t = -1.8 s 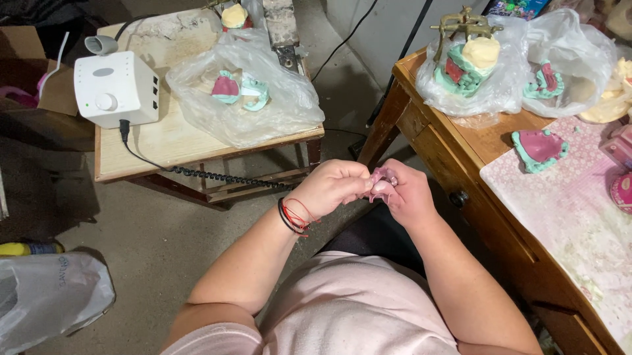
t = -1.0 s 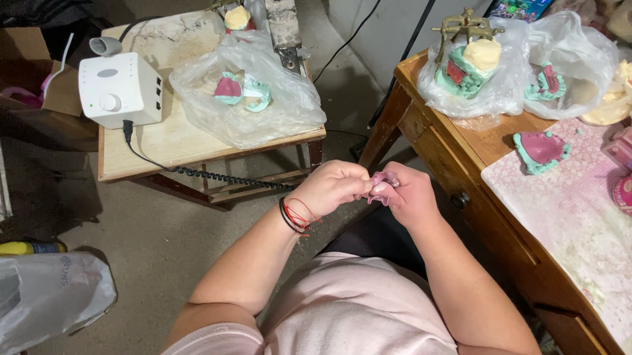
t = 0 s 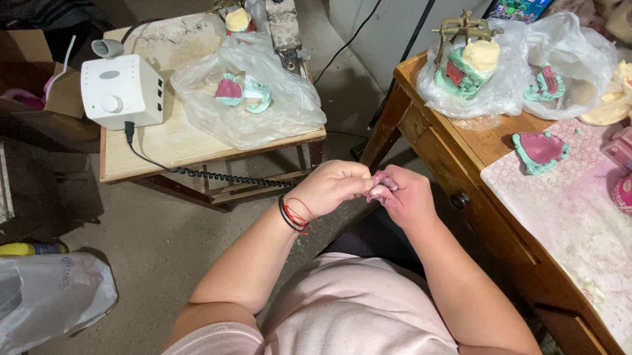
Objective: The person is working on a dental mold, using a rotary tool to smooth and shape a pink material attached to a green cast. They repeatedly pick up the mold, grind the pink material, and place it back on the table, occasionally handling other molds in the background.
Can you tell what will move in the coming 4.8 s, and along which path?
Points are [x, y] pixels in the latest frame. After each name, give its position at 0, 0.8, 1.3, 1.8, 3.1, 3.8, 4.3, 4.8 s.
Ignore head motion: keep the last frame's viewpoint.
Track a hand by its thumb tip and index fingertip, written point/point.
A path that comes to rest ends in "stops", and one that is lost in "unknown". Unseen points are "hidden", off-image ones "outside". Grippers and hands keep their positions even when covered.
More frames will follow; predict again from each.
pink horseshoe-shaped denture base: [376, 187] [337, 171] [218, 121] [217, 119] [217, 119] [217, 119] [217, 119] [225, 120]
dark rotary handpiece with coiled cord: [389, 182] [403, 171] [403, 172] [406, 170] [163, 110] [174, 118] stops
left hand: [370, 180]/[364, 201] [335, 167]/[329, 172] [222, 121]/[222, 130] [169, 106]/[132, 76] [185, 128]/[168, 101] [291, 174]/[310, 183] [307, 184]/[297, 163] [226, 128]/[226, 119]
right hand: [361, 184]/[383, 190] [381, 169]/[393, 173] [383, 170]/[388, 181] [386, 167]/[399, 184] [380, 157]/[372, 140] [301, 204]/[296, 173] [306, 203]/[298, 170] [361, 200]/[344, 177]

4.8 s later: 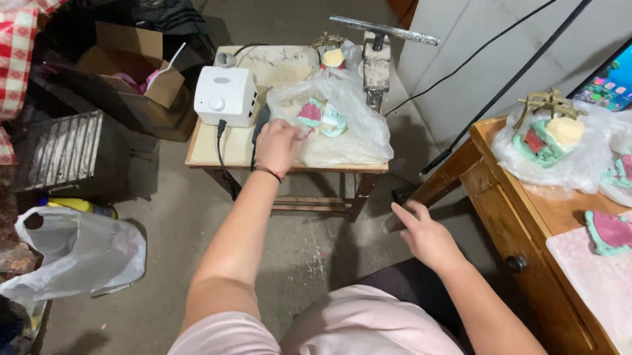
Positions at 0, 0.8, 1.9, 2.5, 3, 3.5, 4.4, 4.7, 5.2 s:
pink horseshoe-shaped denture base: [301, 133] hidden [337, 116] [334, 118] [334, 118] [331, 119] [431, 194] [444, 201] [455, 207]
green horseshoe-shaped dental cast: [335, 122] hidden [338, 119] [335, 120] [335, 121] [332, 123] [432, 193] [445, 198] [451, 203]
left hand: [297, 140]/[300, 132] [345, 116]/[336, 125] [339, 134]/[337, 128] [333, 132]/[337, 128] [333, 131]/[336, 127] [334, 135]/[333, 126] [412, 208]/[414, 198] [425, 212]/[424, 202] [434, 218]/[436, 212]
right hand: [404, 236]/[393, 209] [409, 237]/[407, 220] [418, 242]/[416, 226] [422, 245]/[421, 229] [422, 244]/[420, 228] [423, 242]/[421, 226] [427, 211]/[429, 176] [440, 215]/[442, 181] [450, 216]/[447, 183]

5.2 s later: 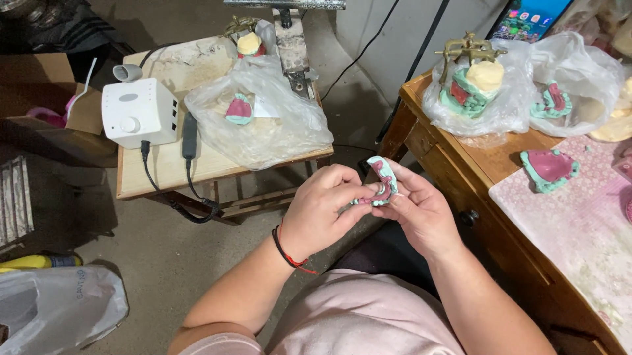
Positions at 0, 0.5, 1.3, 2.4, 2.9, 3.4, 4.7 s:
pink horseshoe-shaped denture base: [384, 191] [386, 194] [390, 196] [364, 196] [234, 177] [211, 152] [204, 143]
dark rotary handpiece with coiled cord: [190, 135] [190, 135] [190, 135] [190, 135] [190, 135] [190, 135] [321, 169]
green horseshoe-shaped dental cast: [386, 183] [389, 184] [392, 187] [368, 184] [295, 143] [276, 126] [276, 126]
left hand: [373, 203]/[373, 196] [375, 207]/[373, 194] [376, 210]/[380, 200] [353, 206]/[352, 200] [244, 192]/[241, 187] [223, 163]/[210, 156] [162, 99]/[154, 84]
right hand: [390, 195]/[383, 160] [393, 196]/[389, 162] [396, 201]/[393, 165] [374, 197]/[371, 163] [300, 146]/[309, 133] [289, 141]/[292, 132] [291, 176]/[291, 165]

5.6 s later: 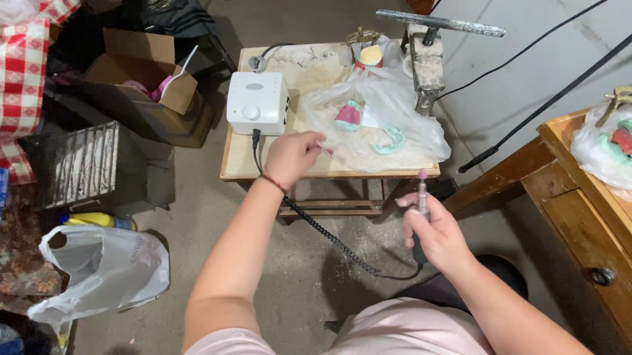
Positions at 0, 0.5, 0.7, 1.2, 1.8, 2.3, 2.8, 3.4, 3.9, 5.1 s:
pink horseshoe-shaped denture base: [324, 149] [382, 200] [395, 210] [406, 212] [408, 212] [408, 212] [408, 212] [416, 210] [417, 210] [408, 204]
dark rotary handpiece with coiled cord: [422, 212] [411, 214] [411, 223] [411, 221] [414, 221] [417, 220] [418, 219] [419, 219] [419, 217] [417, 215]
left hand: [318, 149]/[325, 143] [373, 196]/[376, 198] [383, 206]/[384, 212] [392, 211]/[391, 217] [392, 210]/[389, 215] [393, 211]/[388, 216] [393, 208]/[389, 213] [400, 211]/[395, 215] [399, 210]/[395, 215] [390, 198]/[386, 201]
right hand: [408, 212]/[401, 203] [396, 215]/[414, 229] [394, 218]/[419, 231] [394, 216]/[420, 232] [399, 213]/[424, 231] [399, 212]/[426, 229] [400, 209]/[428, 228] [404, 214]/[427, 230] [403, 212]/[425, 231] [412, 220]/[437, 225]

